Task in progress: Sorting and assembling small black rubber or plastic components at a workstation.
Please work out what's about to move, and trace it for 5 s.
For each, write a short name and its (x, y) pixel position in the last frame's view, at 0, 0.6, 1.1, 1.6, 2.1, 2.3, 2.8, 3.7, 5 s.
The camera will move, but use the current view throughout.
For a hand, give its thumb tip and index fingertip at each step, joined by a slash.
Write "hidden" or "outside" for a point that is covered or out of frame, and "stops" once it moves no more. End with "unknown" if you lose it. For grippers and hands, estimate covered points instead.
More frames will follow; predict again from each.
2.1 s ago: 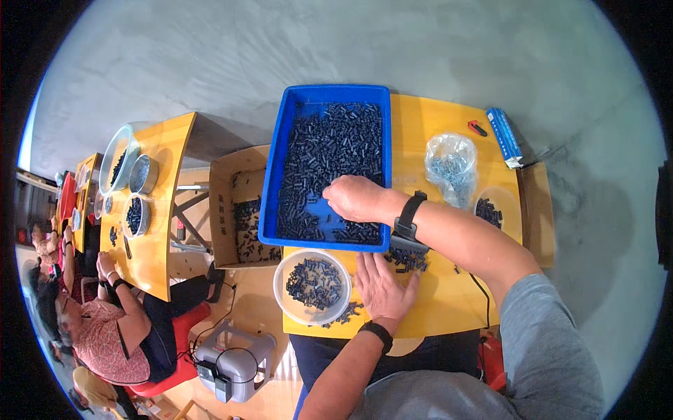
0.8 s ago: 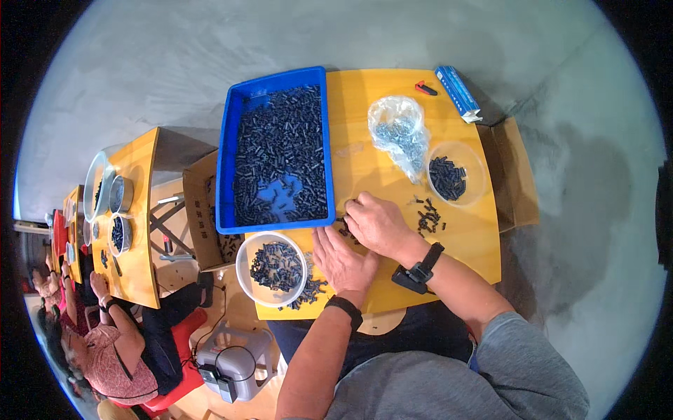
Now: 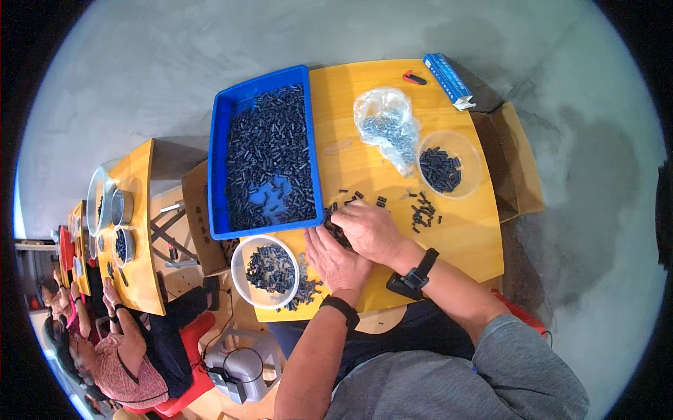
blue plastic tray of black parts: (265, 154) (265, 154) (265, 154) (255, 149) stops
left hand: (361, 236)/(317, 220) (366, 241)/(314, 219) (369, 237)/(317, 217) (365, 239)/(321, 222) (361, 243)/(321, 221) (368, 239)/(321, 220) (362, 232)/(313, 218) (369, 272)/(332, 253) (365, 291)/(352, 273)
right hand: (344, 227)/(343, 224) (381, 206)/(377, 198) (349, 188)/(355, 176) (309, 172)/(315, 168) (316, 158)/(326, 159) (355, 187)/(355, 186) (385, 299)/(384, 294) (409, 262)/(410, 259) (360, 262)/(363, 259)

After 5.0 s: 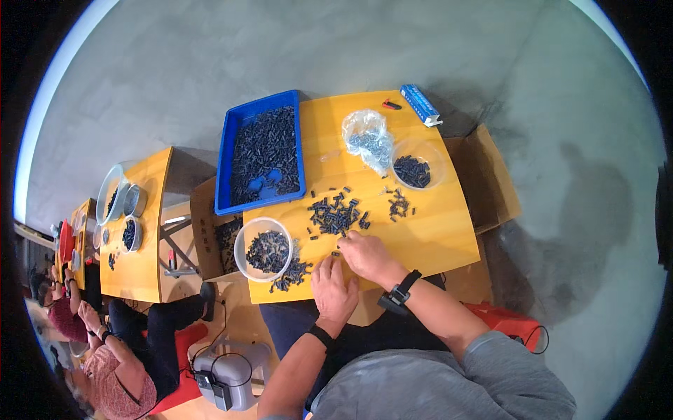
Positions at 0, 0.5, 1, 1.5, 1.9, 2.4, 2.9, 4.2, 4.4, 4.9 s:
small black cylindrical part: (344, 234) (355, 239) (348, 256) (336, 261) (338, 265) (331, 262) (338, 262) (347, 281) (355, 285) (353, 289)
tiny metal insert: hidden hidden hidden hidden hidden hidden hidden (368, 256) (364, 265) (356, 286)
left hand: (351, 280)/(339, 261) (342, 269)/(332, 256) (350, 260)/(354, 254) (336, 263)/(340, 263) (341, 267)/(341, 267) (336, 266)/(337, 263) (339, 266)/(340, 263) (347, 287)/(351, 281) (355, 291)/(358, 284) (352, 295)/(357, 289)
right hand: (347, 250)/(349, 249) (360, 243)/(359, 242) (353, 259)/(349, 258) (402, 229)/(401, 224) (393, 221)/(390, 212) (389, 205)/(389, 203) (387, 201)/(385, 199) (376, 251)/(368, 255) (370, 264)/(364, 268) (365, 281)/(359, 283)

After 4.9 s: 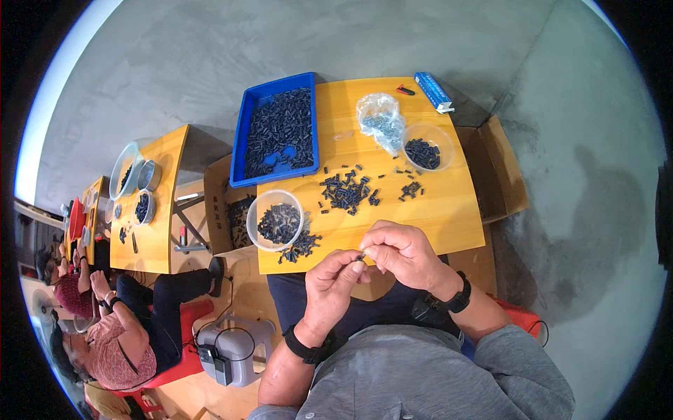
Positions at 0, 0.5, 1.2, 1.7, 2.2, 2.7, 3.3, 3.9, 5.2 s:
right hand: (371, 249)/(366, 250) (366, 257)/(364, 256) (374, 248)/(368, 256) (370, 254)/(365, 255) (368, 255)/(367, 254) (371, 261)/(373, 258) (372, 270)/(369, 268) (399, 214)/(397, 210) (378, 235)/(371, 234)

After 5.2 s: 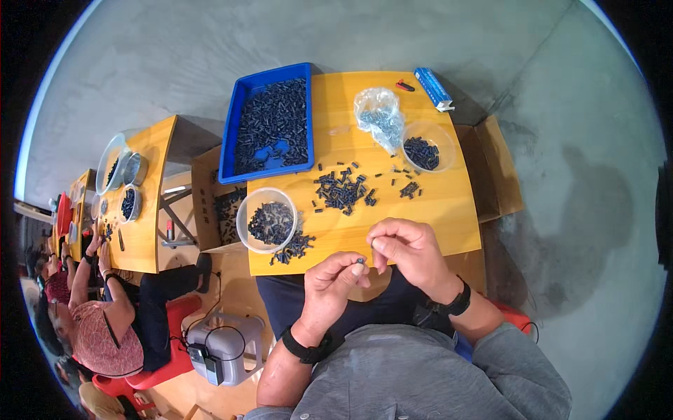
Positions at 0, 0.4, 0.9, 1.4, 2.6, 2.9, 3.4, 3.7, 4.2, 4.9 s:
small black cylindrical part: (361, 260) (361, 263) (362, 264) (361, 262) (365, 262) (362, 258) (364, 262) (364, 262) (366, 257) (381, 286)
tiny metal insert: (371, 244) (364, 256) (363, 257) (363, 257) hidden hidden hidden hidden hidden hidden
left hand: (358, 267)/(363, 262) (360, 271)/(368, 266) (361, 270)/(369, 267) (360, 269)/(367, 265) (364, 268)/(371, 263) (358, 267)/(367, 262) (364, 267)/(371, 264) (364, 266)/(370, 263) (367, 267)/(368, 258) (381, 291)/(391, 283)
right hand: (378, 241)/(371, 240) (370, 257)/(365, 252) unknown

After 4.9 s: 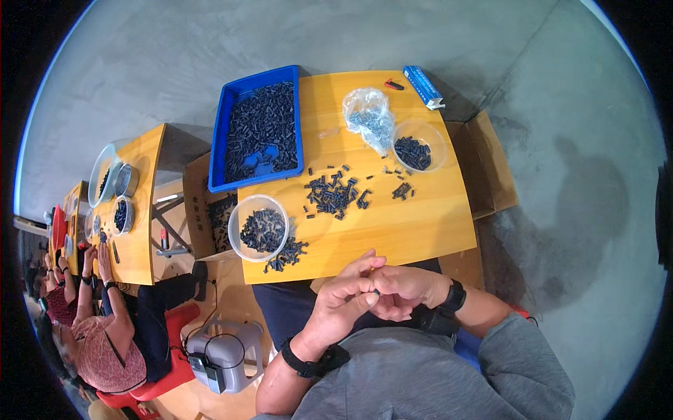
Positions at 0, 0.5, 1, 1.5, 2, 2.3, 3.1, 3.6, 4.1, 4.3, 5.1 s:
small black cylindrical part: (376, 292) (371, 294) (367, 286) (364, 279) (365, 285) hidden hidden hidden hidden hidden hidden
small black cylindrical part: hidden hidden hidden hidden hidden hidden hidden (366, 206) (351, 253) (353, 256) (343, 257)
left hand: (376, 297)/(386, 289) (379, 301)/(391, 291) (367, 297)/(376, 290) (361, 285)/(370, 285) (362, 289)/(373, 285) (361, 287)/(373, 274) (343, 264)/(342, 258) (343, 264)/(342, 258) (353, 257)/(356, 251) (351, 260)/(355, 257) (343, 262)/(344, 257)
right hand: (374, 273)/(375, 308) (361, 278)/(357, 307) (357, 278)/(375, 307) (366, 255)/(370, 299) (363, 268)/(364, 301) (362, 266)/(356, 296) (388, 187)/(387, 182) (371, 209)/(369, 204) (359, 254)/(352, 253) (357, 255)/(351, 253) (389, 179)/(388, 176)

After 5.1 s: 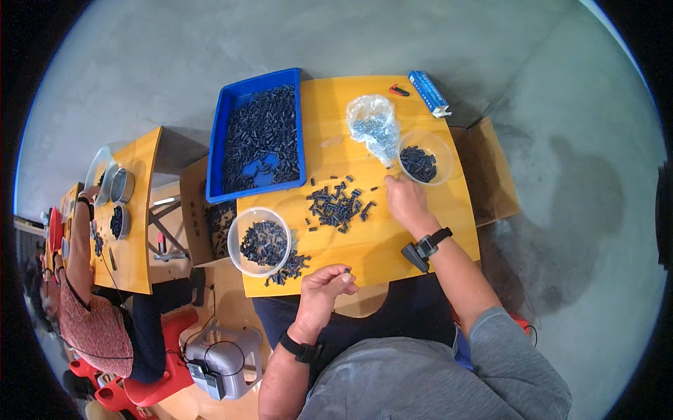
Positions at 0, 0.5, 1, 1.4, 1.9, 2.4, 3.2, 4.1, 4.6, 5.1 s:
small black cylindrical part: (347, 271) (344, 268) (342, 270) (334, 268) (342, 273) (350, 282) (347, 277) (353, 280) (355, 281) (354, 286)
tiny metal insert: hidden hidden (381, 209) (362, 259) (348, 273) (354, 280) (362, 271) (359, 278) (358, 280) hidden
left hand: (347, 276)/(348, 270) (345, 276)/(346, 267) (343, 278)/(342, 264) (330, 272)/(330, 266) (344, 278)/(343, 271) (350, 285)/(352, 282) (346, 282)/(351, 277) (350, 286)/(355, 281) stops
right hand: (394, 189)/(393, 186) (393, 189)/(394, 189) (384, 211)/(382, 211) (369, 257)/(364, 260) (353, 271)/(350, 274) (359, 280)/(356, 284) (369, 271)/(361, 272) (366, 278)/(360, 280) (364, 282)/(362, 279) (364, 287)/(359, 284)

